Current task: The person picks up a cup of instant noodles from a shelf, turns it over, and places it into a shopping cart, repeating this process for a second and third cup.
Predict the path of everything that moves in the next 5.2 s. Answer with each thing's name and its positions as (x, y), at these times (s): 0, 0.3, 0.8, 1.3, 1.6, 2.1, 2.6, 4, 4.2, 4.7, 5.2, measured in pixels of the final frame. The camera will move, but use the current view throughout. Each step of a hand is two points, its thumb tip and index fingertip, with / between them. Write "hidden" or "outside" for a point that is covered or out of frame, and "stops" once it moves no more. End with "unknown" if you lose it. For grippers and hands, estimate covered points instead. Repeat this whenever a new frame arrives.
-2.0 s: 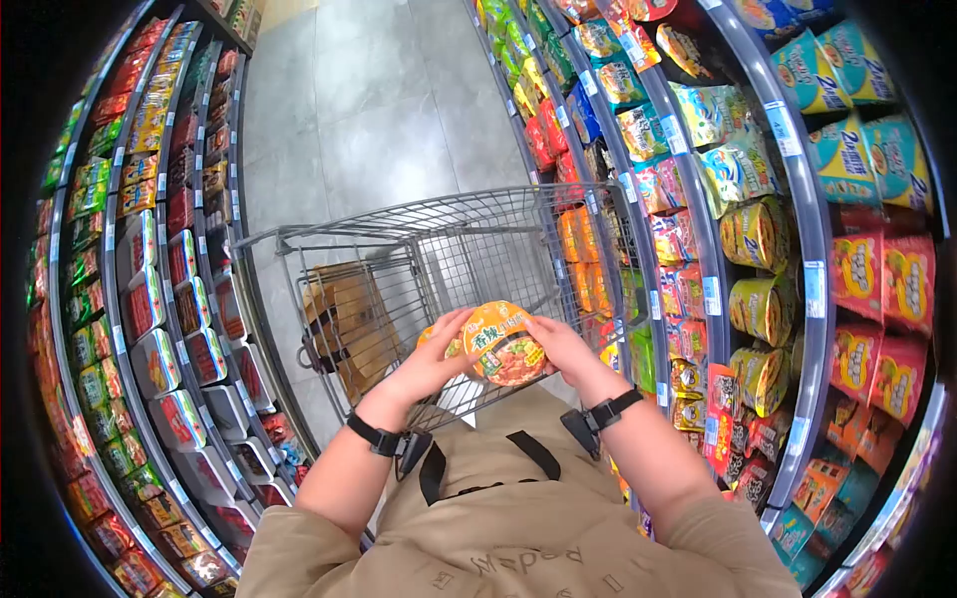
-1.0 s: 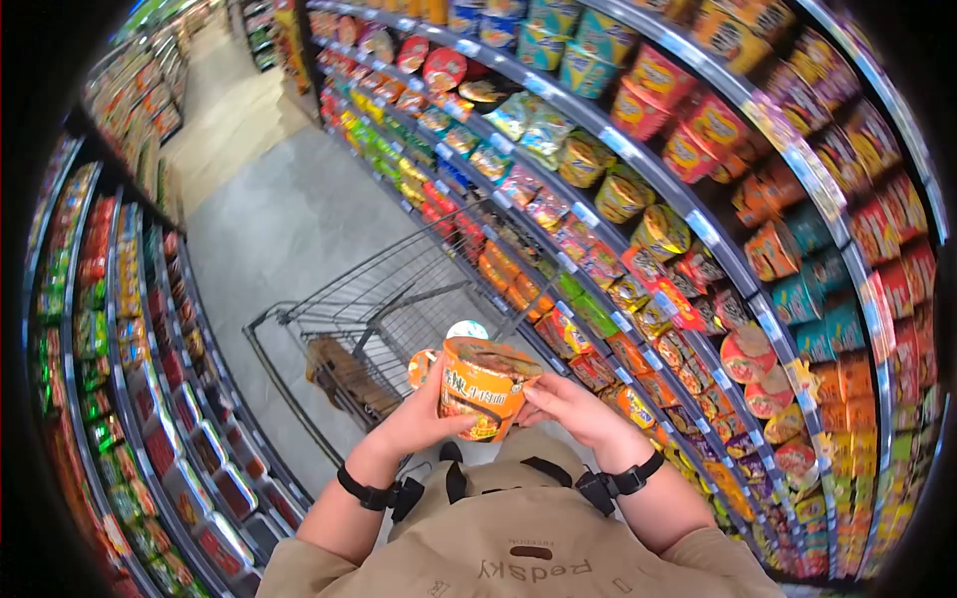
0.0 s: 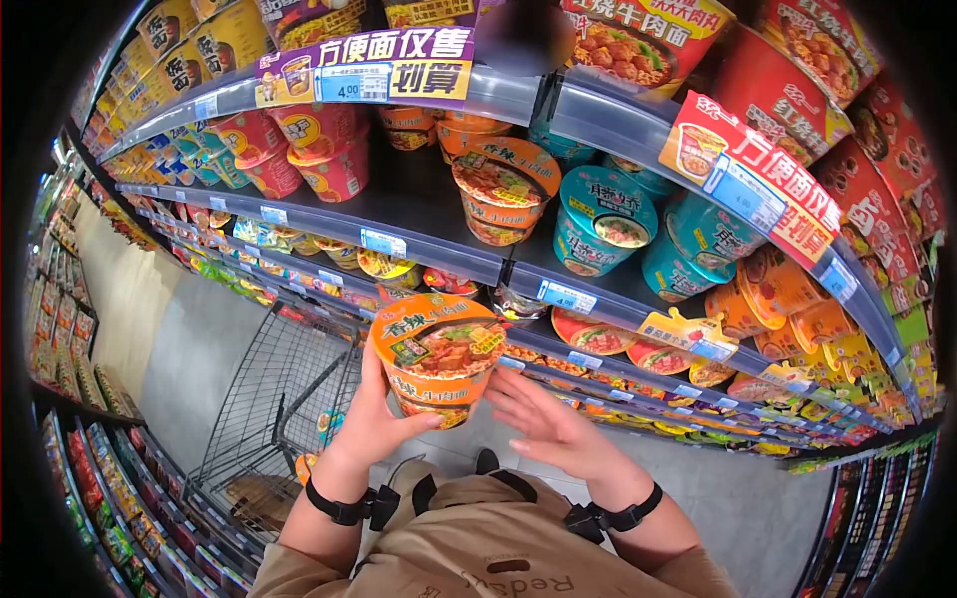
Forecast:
orange instant noodle cup: (438, 356) (408, 287) (393, 193) (397, 188) (400, 185) stops
left hand: (441, 420)/(385, 322) (418, 366)/(341, 256) (388, 239)/(366, 161) (392, 220)/(398, 188) (385, 227)/(390, 195) (386, 226)/(362, 164) (371, 367)/(339, 311) (233, 575)/(207, 560) (241, 553)/(218, 537) (290, 481)/(286, 482) (290, 483)/(287, 485)
right hand: (511, 447)/(501, 368) (493, 396)/(475, 313) (427, 274)/(437, 195) (428, 252)/(433, 211) (427, 255)/(437, 204) (487, 301)/(480, 235) (567, 407)/(541, 358) (251, 527)/(245, 513) (251, 506)/(250, 496) (300, 455)/(308, 445) (306, 459)/(315, 453)

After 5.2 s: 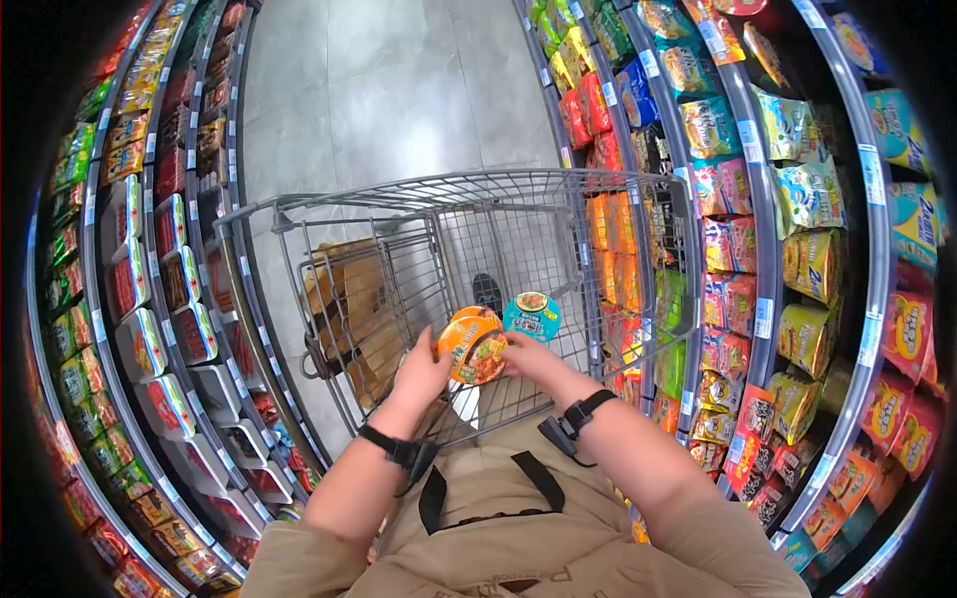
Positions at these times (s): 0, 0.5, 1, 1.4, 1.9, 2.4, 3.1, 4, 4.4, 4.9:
orange instant noodle cup: (474, 345) (450, 470) outside outside outside outside (851, 555) (864, 519) (864, 512) (875, 504)
left hand: (446, 356)/(423, 332) (423, 532)/(385, 446) outside/(402, 546) outside outside/(721, 596) outside/(750, 591) (815, 568)/(860, 532) (857, 511)/(876, 493) (859, 510)/(882, 490) (819, 548)/(850, 543)
right hand: (496, 350)/(498, 335) (493, 433)/(474, 415) outside/(480, 587) outside outside outside outside/(827, 574) (825, 564)/(850, 536) (801, 588)/(832, 561) outside

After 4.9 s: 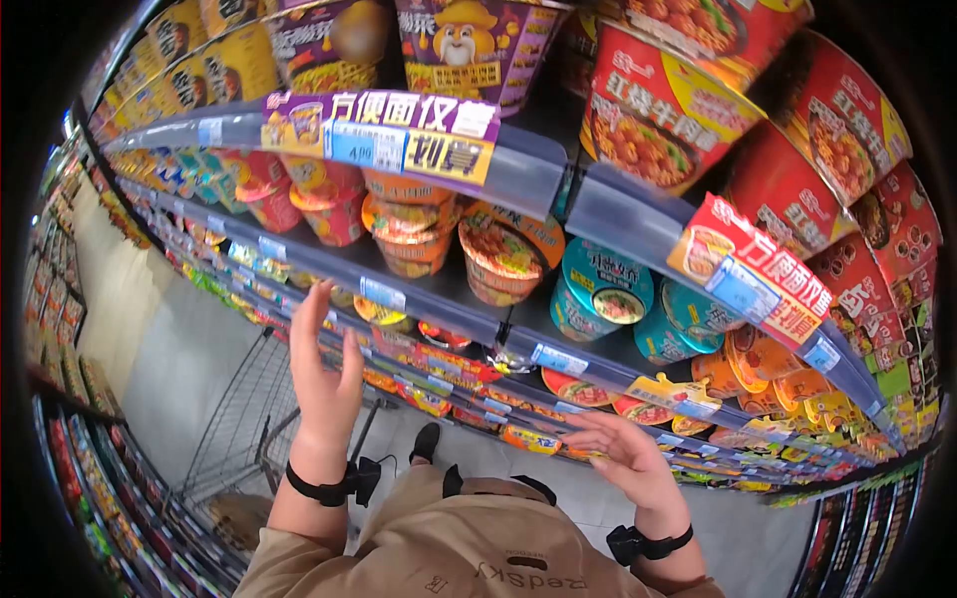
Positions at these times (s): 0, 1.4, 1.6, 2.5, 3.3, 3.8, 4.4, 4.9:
teal instant noodle cup: (318, 457) (318, 457) (318, 457) (318, 457) (297, 447) (215, 480) (209, 544) (288, 546)
left hand: (345, 337)/(317, 285) outside/(176, 593) outside/(169, 596) (280, 483)/(279, 476) (278, 459)/(280, 457) (225, 505)/(194, 474) (213, 557)/(200, 518) (294, 571)/(267, 499)
right hand: (593, 466)/(584, 413) (308, 550)/(295, 536) (265, 545)/(253, 534) (287, 439)/(297, 433) (306, 437)/(320, 440) (219, 448)/(227, 467) (218, 546)/(234, 532) (310, 562)/(335, 537)

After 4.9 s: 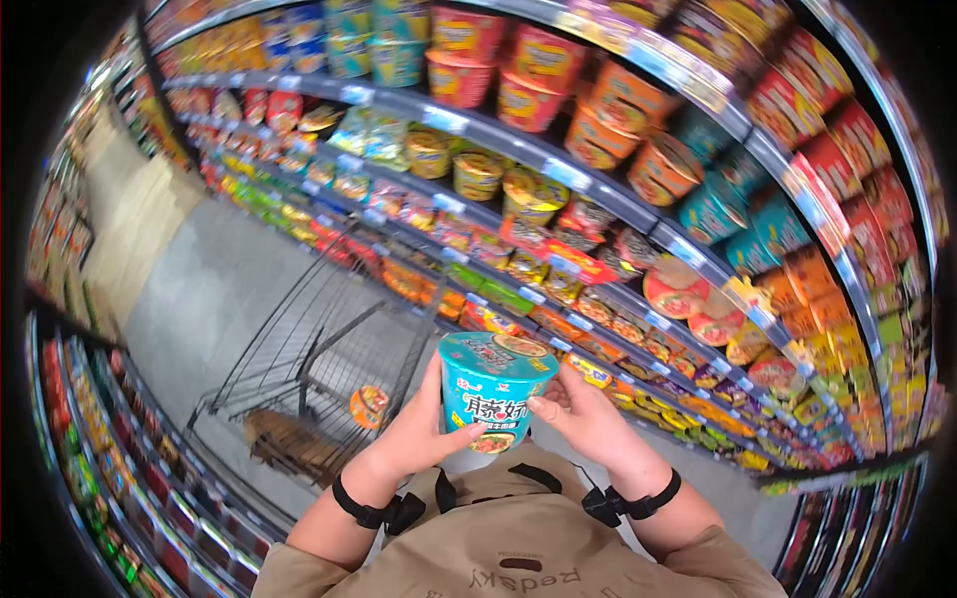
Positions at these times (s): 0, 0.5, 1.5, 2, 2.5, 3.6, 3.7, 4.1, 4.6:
teal instant noodle cup: (492, 390) (731, 268) (759, 208) (748, 209) (745, 188) stops
left hand: (485, 431)/(451, 342) (716, 332)/(689, 232) (739, 222)/(734, 186) (727, 217)/(723, 180) (624, 225)/(611, 162) (281, 494)/(253, 478) (289, 473)/(267, 463) (334, 410)/(326, 414) (362, 412)/(348, 428)
right hand: (528, 402)/(536, 380) (741, 308)/(737, 282) (769, 254)/(767, 225) (775, 256)/(776, 227) (717, 273)/(704, 256) (351, 403)/(338, 404) (349, 394)/(338, 395) (343, 371)/(345, 371) (370, 399)/(371, 394)

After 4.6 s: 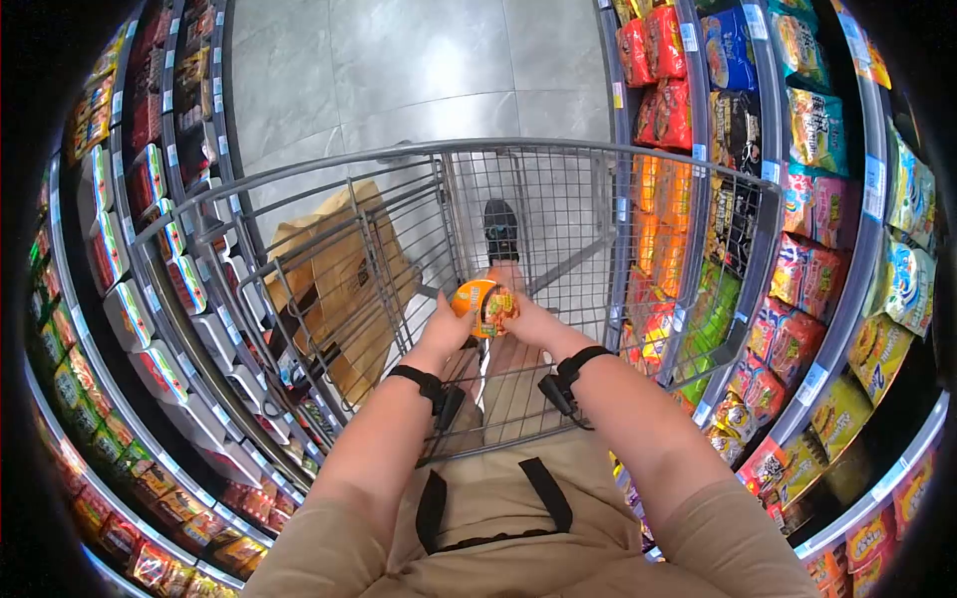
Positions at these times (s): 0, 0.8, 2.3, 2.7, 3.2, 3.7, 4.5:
orange instant noodle cup: (484, 308) (461, 515) outside outside outside outside outside
left hand: (472, 317)/(432, 294) (416, 553)/(376, 481) outside outside outside outside outside
right hand: (497, 320)/(502, 296) (519, 487)/(505, 454) outside outside outside outside outside

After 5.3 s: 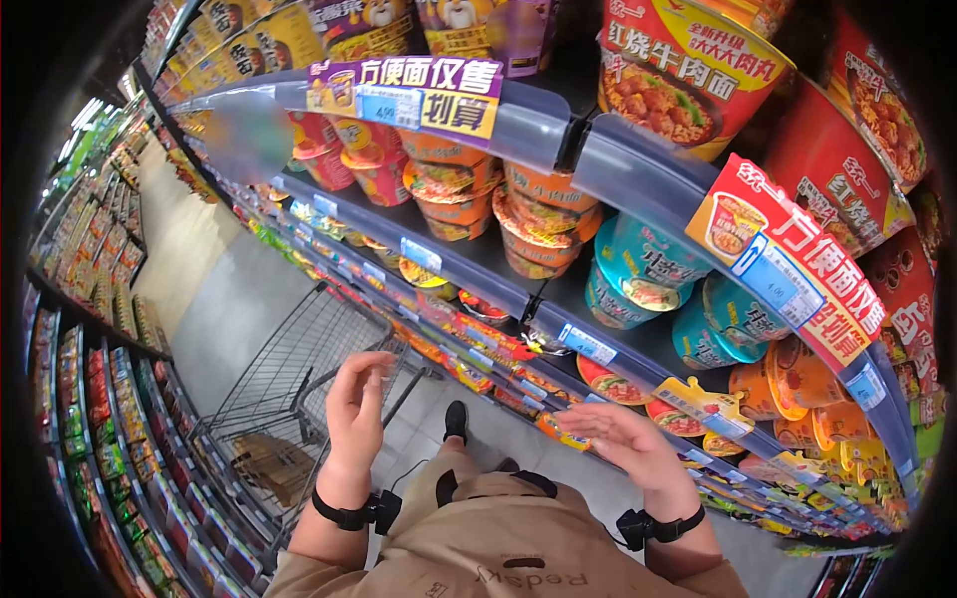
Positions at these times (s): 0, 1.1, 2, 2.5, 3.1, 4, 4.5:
orange instant noodle cup: (450, 161) (450, 161) (398, 157) (354, 227) (360, 389) (199, 476) (215, 469)
left hand: (381, 377)/(386, 359) (376, 198)/(380, 164) (367, 205)/(374, 149) (329, 320)/(309, 256) (332, 446)/(304, 386) (211, 502)/(199, 474) (224, 492)/(218, 471)
right hand: (594, 446)/(575, 408) (457, 266)/(454, 216) (411, 260)/(416, 209) (434, 357)/(440, 253) (441, 455)/(430, 367) (236, 496)/(232, 457) (235, 468)/(239, 450)

